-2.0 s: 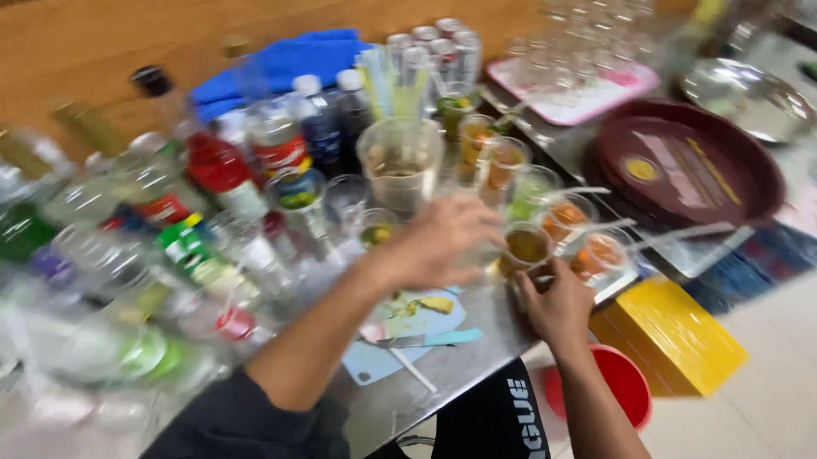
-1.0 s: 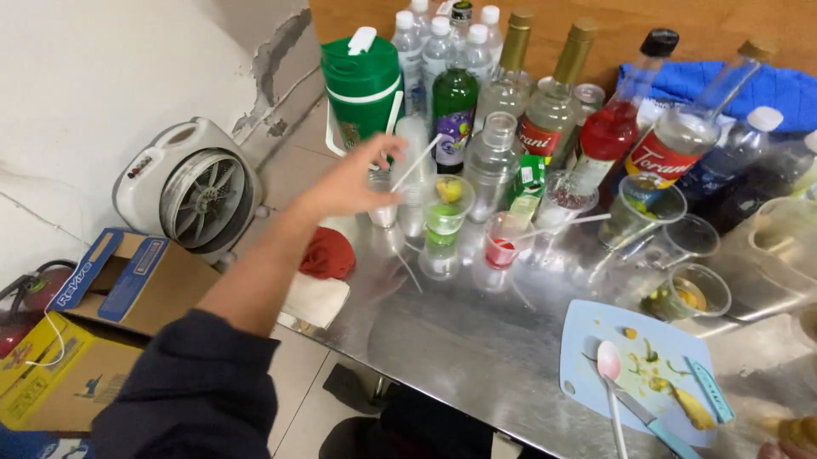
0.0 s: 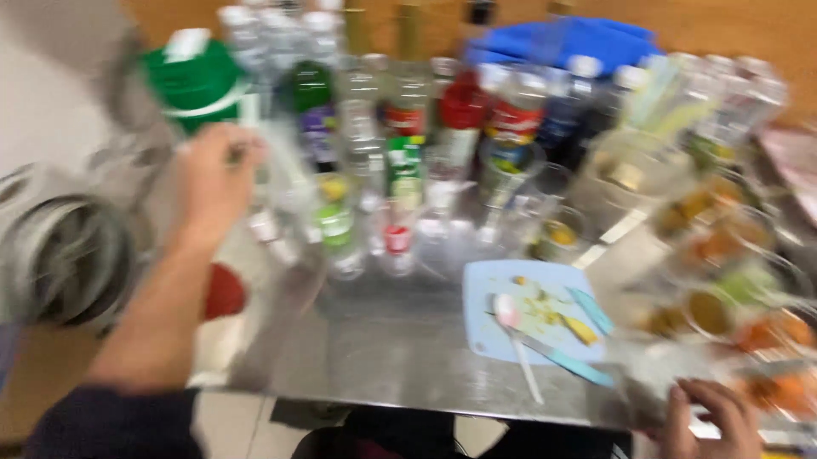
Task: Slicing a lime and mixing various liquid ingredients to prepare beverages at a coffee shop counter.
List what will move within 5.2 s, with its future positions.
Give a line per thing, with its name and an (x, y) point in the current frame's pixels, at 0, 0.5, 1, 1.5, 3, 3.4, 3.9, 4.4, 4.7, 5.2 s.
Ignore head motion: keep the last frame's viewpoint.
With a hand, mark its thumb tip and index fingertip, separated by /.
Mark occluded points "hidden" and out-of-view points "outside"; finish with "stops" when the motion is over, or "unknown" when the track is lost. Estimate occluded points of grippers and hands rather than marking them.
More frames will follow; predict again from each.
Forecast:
white straw: (381, 147) (609, 127) (719, 280) (774, 214) (790, 193) (796, 198) stops
white straw: (413, 157) (606, 141) (739, 278) (720, 269) stops
left hand: (260, 150)/(258, 149) (639, 191)/(634, 167) (746, 288)/(744, 283) (788, 231)/outside (791, 207)/(807, 192) outside (699, 282)/(679, 224) (478, 334)/(519, 298) (503, 412)/(493, 282) (539, 369)/(542, 280)
right hand: (679, 387)/(685, 383) (718, 448)/(718, 442) outside outside outside outside outside/(742, 456) (687, 418)/(664, 343) (630, 397)/(631, 335) (690, 404)/(672, 318)

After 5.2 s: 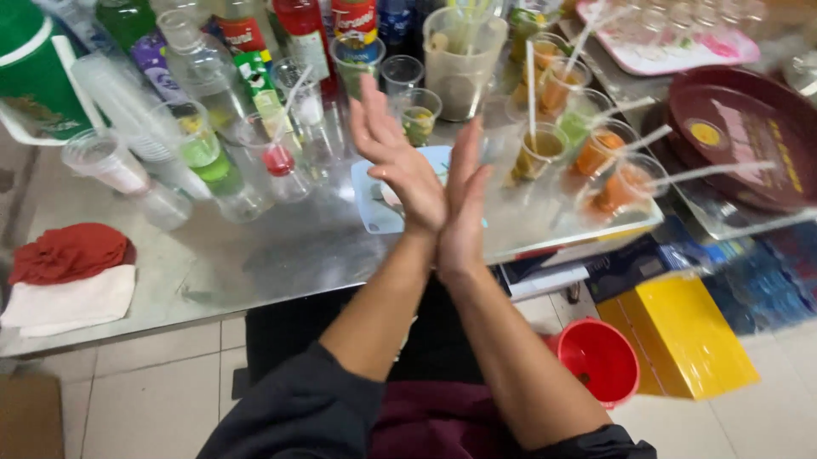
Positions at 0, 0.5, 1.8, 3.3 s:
left hand: (366, 170)/(355, 100) (319, 200)/(320, 120) (430, 173)/(472, 149) (350, 188)/(355, 181)
right hand: (489, 169)/(480, 121) (464, 171)/(459, 125) (515, 123)/(512, 92) outside

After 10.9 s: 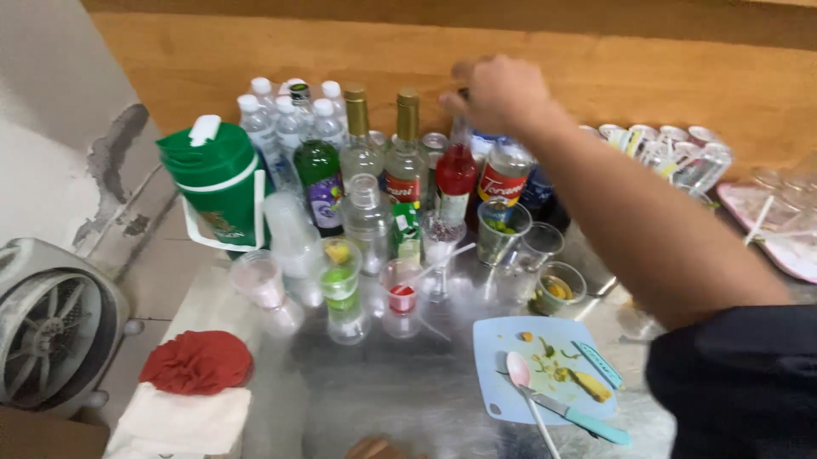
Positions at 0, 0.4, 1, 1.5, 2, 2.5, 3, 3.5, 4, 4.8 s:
red syrup bottle: (456, 172) (458, 157) (456, 288) outside outside (351, 412) (339, 414) (300, 423) (298, 421) (368, 412)
black bottle cap: (463, 94) (474, 71) (476, 201) outside (478, 389) (318, 418) hidden hidden hidden (557, 400)
plastic cup with green syrup: (338, 274) (338, 274) (338, 274) (338, 274) (338, 274) (338, 274) (338, 274) (341, 269) (340, 269) (500, 389)
right hand: (443, 90)/(462, 73) (459, 79)/(487, 92) unknown

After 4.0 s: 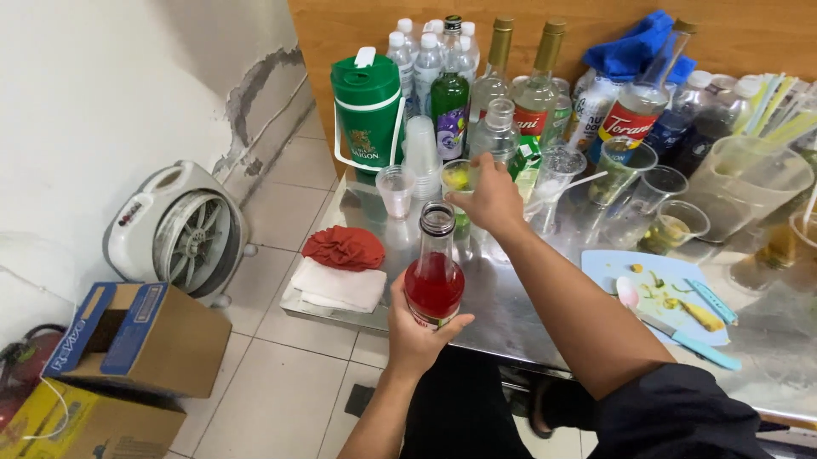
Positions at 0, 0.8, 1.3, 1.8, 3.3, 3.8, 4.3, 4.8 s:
red syrup bottle: (434, 283) (471, 291) (486, 296) (474, 292) (454, 262) (459, 261) (479, 284) (473, 300)
black bottle cap: hidden (674, 283) (712, 318) (699, 322) (617, 253) (646, 227) hidden hidden
plastic cup with green syrup: (460, 186) (601, 275) (639, 306) (631, 310) (572, 249) (563, 238) stops
left hand: (471, 319)/(418, 268) (486, 331)/(474, 262) (485, 320)/(494, 258) (472, 317)/(485, 252) (503, 296)/(461, 247) (504, 291)/(457, 246) (530, 314)/(475, 266) (524, 313)/(469, 272)
right hand: (444, 198)/(472, 167) (610, 286)/(651, 235) (641, 321)/(688, 275) (635, 326)/(678, 280) (577, 261)/(592, 216) (595, 218)/(611, 193) (498, 196)/(487, 179) (497, 230)/(475, 213)

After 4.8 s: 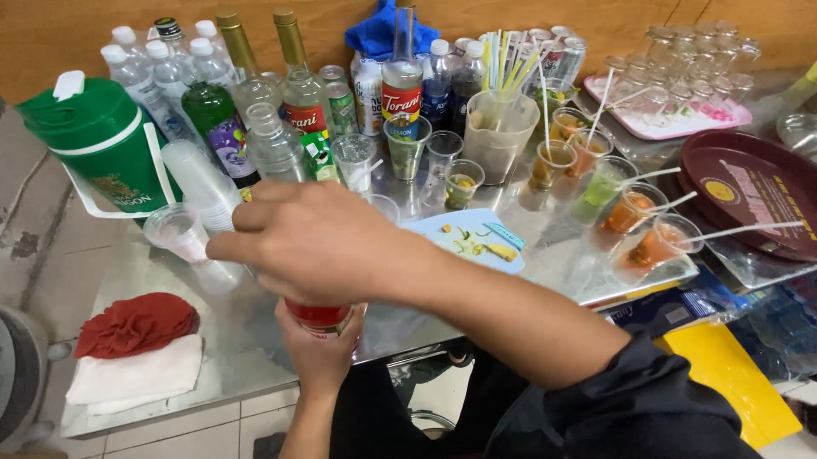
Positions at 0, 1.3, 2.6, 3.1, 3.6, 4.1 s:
red syrup bottle: (319, 312) (324, 307) (360, 27) (355, 81) (359, 99) (359, 99)
black bottle cap: hidden (296, 231) hidden outside (354, 14) (354, 14)
left hand: (360, 310)/(297, 289) (369, 327)/(312, 287) (321, 346)/(270, 331) (298, 338)/(254, 329) (302, 339)/(256, 323) (310, 343)/(271, 324)
right hand: (260, 256)/(227, 247) (290, 252)/(303, 183) outside outside (364, 18)/outside (395, 150)/(406, 145)

